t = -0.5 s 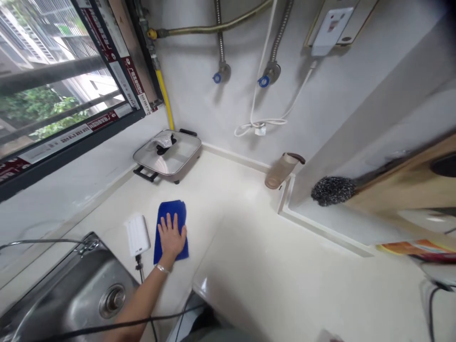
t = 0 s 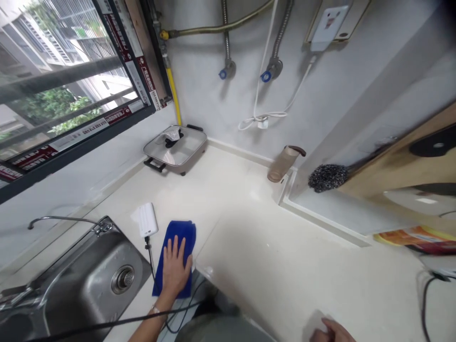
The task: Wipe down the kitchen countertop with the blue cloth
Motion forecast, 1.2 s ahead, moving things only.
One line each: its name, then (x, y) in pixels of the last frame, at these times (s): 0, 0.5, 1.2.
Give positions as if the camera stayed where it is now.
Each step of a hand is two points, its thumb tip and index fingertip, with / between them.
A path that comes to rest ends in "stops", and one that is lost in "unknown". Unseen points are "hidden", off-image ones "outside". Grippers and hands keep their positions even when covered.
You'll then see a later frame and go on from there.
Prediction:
blue cloth: (175, 257) (178, 245) (207, 195)
left hand: (189, 255)/(184, 238) (192, 240)/(188, 225) (219, 192)/(212, 185)

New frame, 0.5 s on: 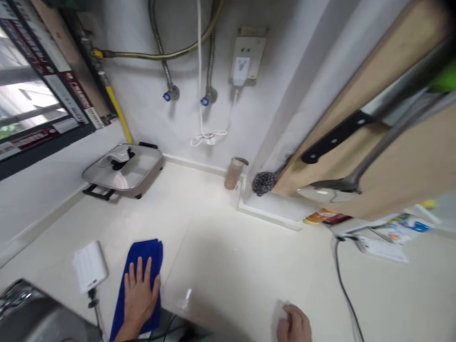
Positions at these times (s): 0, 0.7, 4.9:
blue cloth: (139, 288) (170, 217) (233, 255)
left hand: (156, 276)/(150, 259) (183, 211)/(174, 205) (208, 236)/(212, 224)

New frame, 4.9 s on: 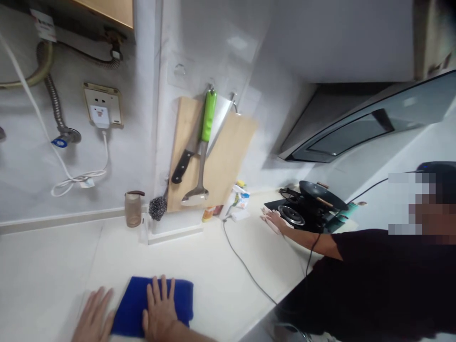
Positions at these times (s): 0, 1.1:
blue cloth: (155, 307) (123, 313)
left hand: (117, 310)/(120, 290) (97, 301)/(99, 295)
right hand: (143, 312)/(149, 284) (211, 325)/(205, 309)

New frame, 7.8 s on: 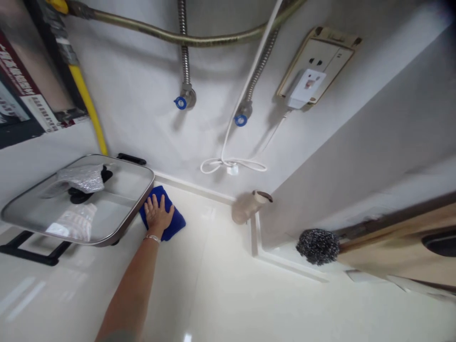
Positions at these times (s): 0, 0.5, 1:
blue cloth: (162, 213) (151, 242) (165, 321)
left hand: (172, 206)/(162, 196) (156, 228)/(137, 221) (182, 303)/(168, 278)

